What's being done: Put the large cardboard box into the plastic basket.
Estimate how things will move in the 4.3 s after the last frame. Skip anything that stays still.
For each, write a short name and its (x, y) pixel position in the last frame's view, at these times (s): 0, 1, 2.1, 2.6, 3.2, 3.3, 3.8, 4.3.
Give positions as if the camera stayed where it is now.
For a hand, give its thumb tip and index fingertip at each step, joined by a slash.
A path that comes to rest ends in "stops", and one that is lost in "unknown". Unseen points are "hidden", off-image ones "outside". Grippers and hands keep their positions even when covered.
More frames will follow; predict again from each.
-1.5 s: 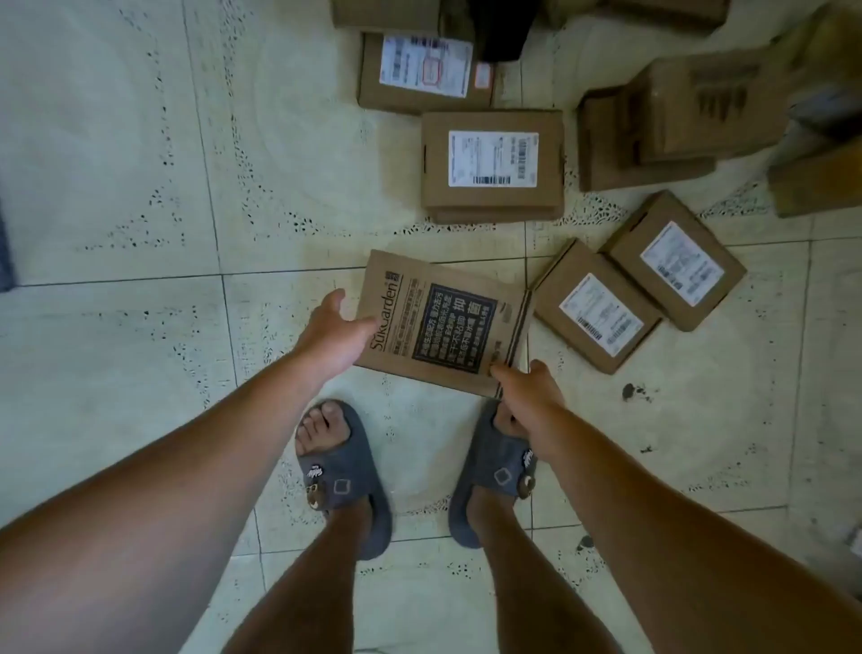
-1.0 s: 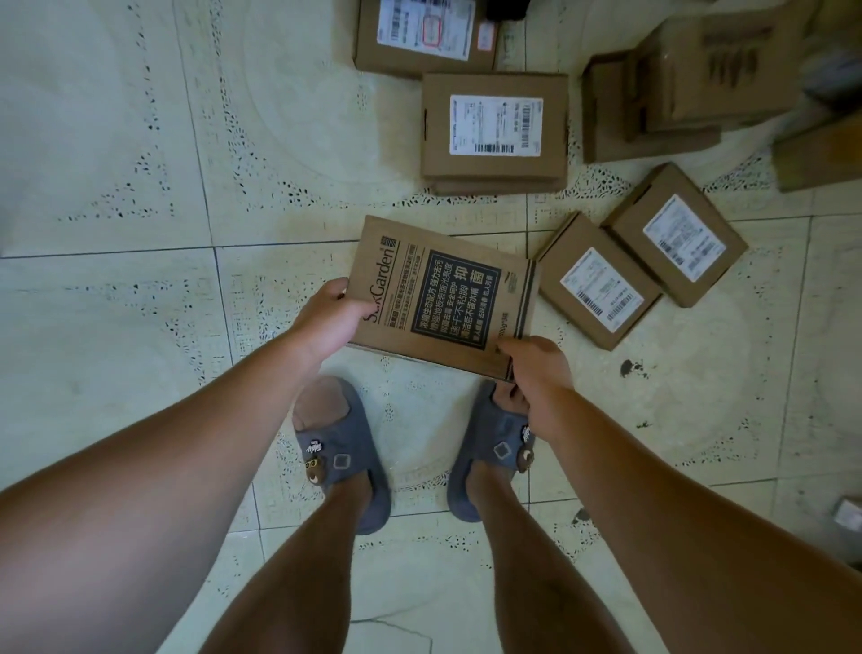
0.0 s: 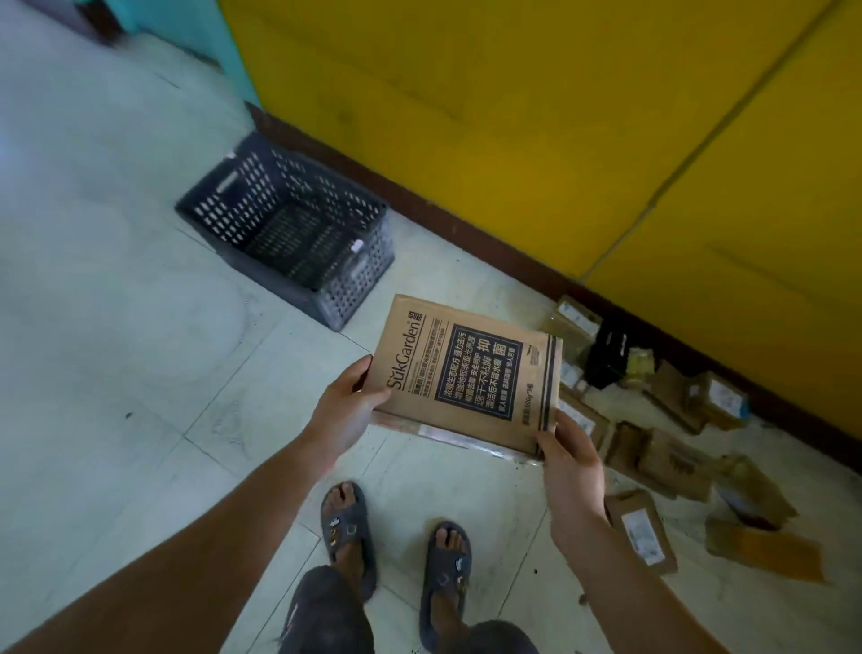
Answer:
large SukGarden cardboard box: (466, 376) (162, 188) (253, 181) (294, 220) stops
left hand: (387, 390)/(398, 363) (8, 164)/(34, 145) (190, 153)/(202, 153) (245, 202)/(250, 206) (258, 211)/(261, 210) (256, 210)/(260, 211) (254, 162)/(260, 166) (248, 118)/(255, 129)
right hand: (543, 432)/(534, 406) (199, 190)/(185, 175) (256, 189)/(268, 193) (297, 235)/(311, 239) (301, 241)/(311, 240) (299, 238)/(306, 241) (275, 194)/(274, 194) (239, 176)/(243, 176)

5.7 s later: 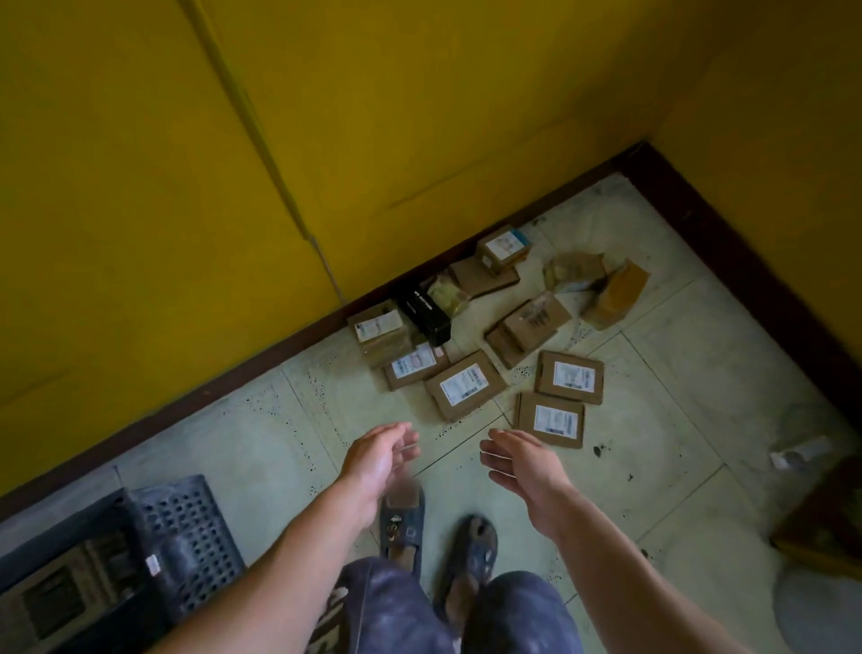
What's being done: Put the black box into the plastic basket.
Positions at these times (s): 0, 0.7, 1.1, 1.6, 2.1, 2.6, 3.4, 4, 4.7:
black box with white label: (424, 314) (424, 314) (424, 308) (439, 324) (451, 348) (406, 400) outside outside outside
left hand: (402, 430)/(416, 426) (446, 344)/(450, 345) (438, 317)/(433, 321) (450, 320)/(439, 326) (430, 347)/(420, 348) (343, 420)/(356, 416) outside outside outside
right hand: (497, 435)/(485, 431) (472, 340)/(469, 343) (451, 325)/(445, 312) (457, 339)/(440, 323) (478, 327)/(470, 317) (424, 360)/(420, 356) outside outside outside

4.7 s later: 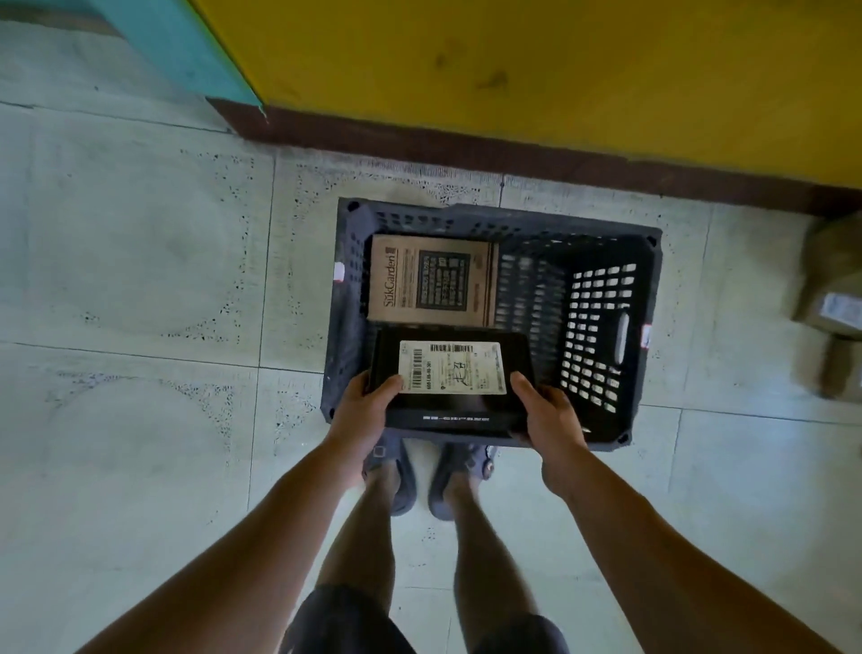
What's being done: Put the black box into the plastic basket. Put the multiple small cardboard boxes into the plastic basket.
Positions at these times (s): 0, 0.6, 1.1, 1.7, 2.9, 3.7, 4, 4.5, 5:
black box with white label: (450, 378) (430, 360) (413, 350) stops
left hand: (405, 375)/(397, 371) (397, 364)/(389, 354) (393, 359)/(388, 348) (453, 364)/(453, 354) outside outside outside outside outside
right hand: (513, 376)/(517, 380) (472, 366)/(472, 370) (451, 371)/(448, 357) (510, 371)/(503, 366) outside outside outside outside outside

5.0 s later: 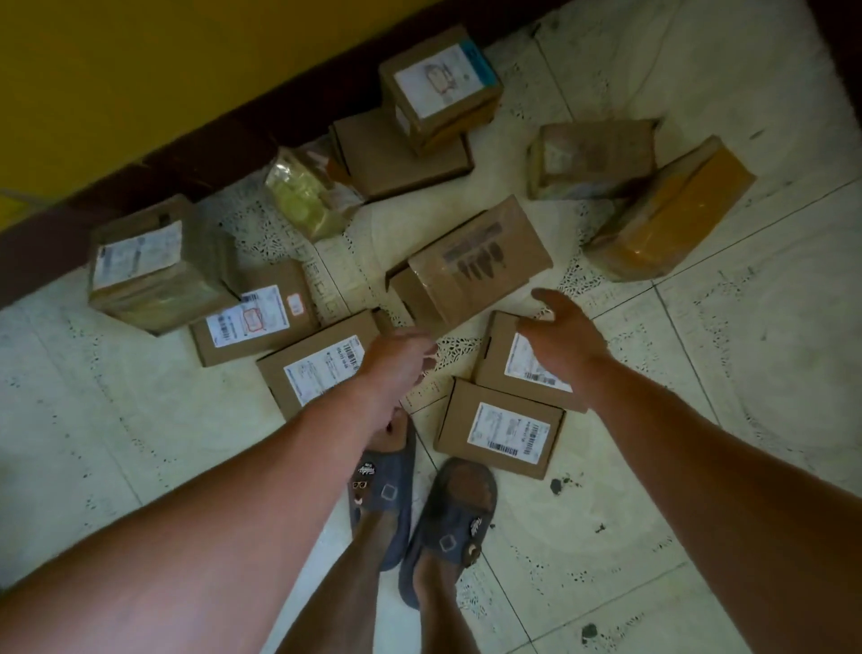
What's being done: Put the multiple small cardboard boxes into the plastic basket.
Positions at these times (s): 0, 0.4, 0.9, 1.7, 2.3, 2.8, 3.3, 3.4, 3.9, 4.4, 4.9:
small cardboard box with dark printed figures: (477, 262) (478, 261) (477, 325) outside outside outside outside outside outside outside outside
left hand: (435, 340)/(443, 339) (450, 299)/(452, 303) (417, 348)/(419, 330) outside unknown
right hand: (522, 316)/(528, 288) (530, 275)/(524, 266) (546, 360)/(543, 349) outside unknown

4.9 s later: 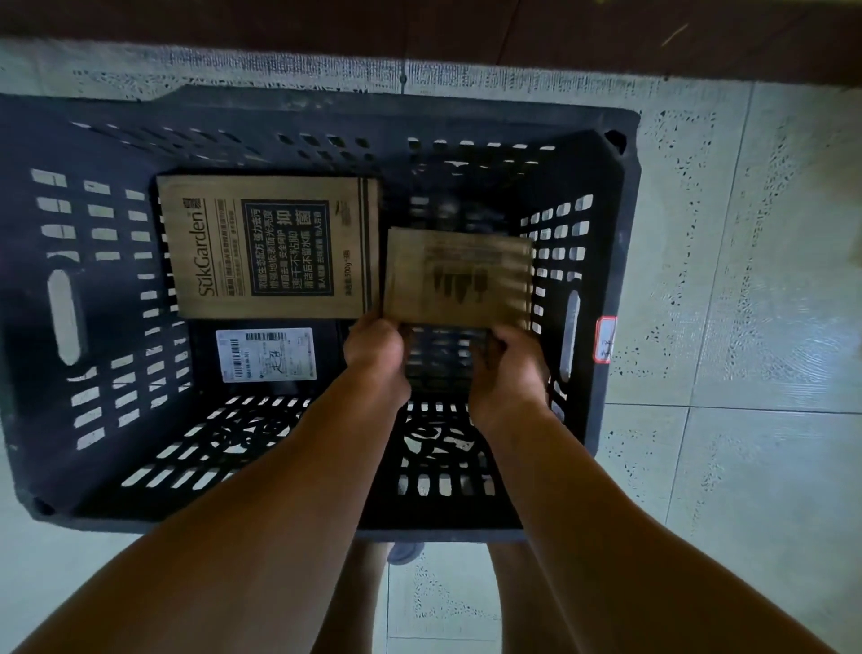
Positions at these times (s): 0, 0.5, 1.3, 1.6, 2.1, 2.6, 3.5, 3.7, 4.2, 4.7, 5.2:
small cardboard box with dark printed figures: (457, 279) (456, 287) (449, 239) stops
left hand: (394, 323)/(398, 302) (411, 317)/(418, 317) (401, 269)/(421, 278) (415, 272)/(425, 271) (529, 351)/(552, 344) unknown
right hand: (483, 324)/(475, 318) (491, 314)/(481, 316) (482, 265)/(465, 277) (482, 262)/(473, 271) (678, 419)/(630, 400) unknown

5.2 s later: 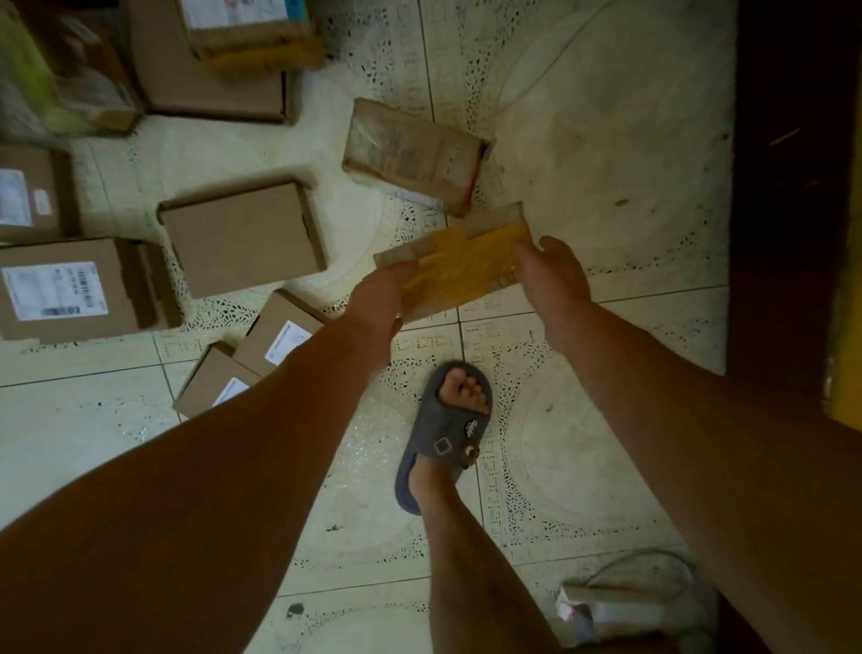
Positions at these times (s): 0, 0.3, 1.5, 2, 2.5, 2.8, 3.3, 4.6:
small cardboard box with orange tape: (455, 263) (423, 297) hidden hidden hidden hidden outside outside
left hand: (415, 268)/(409, 266) (356, 274)/(365, 283) unknown
right hand: (518, 237)/(539, 233) (504, 282)/(490, 313) unknown

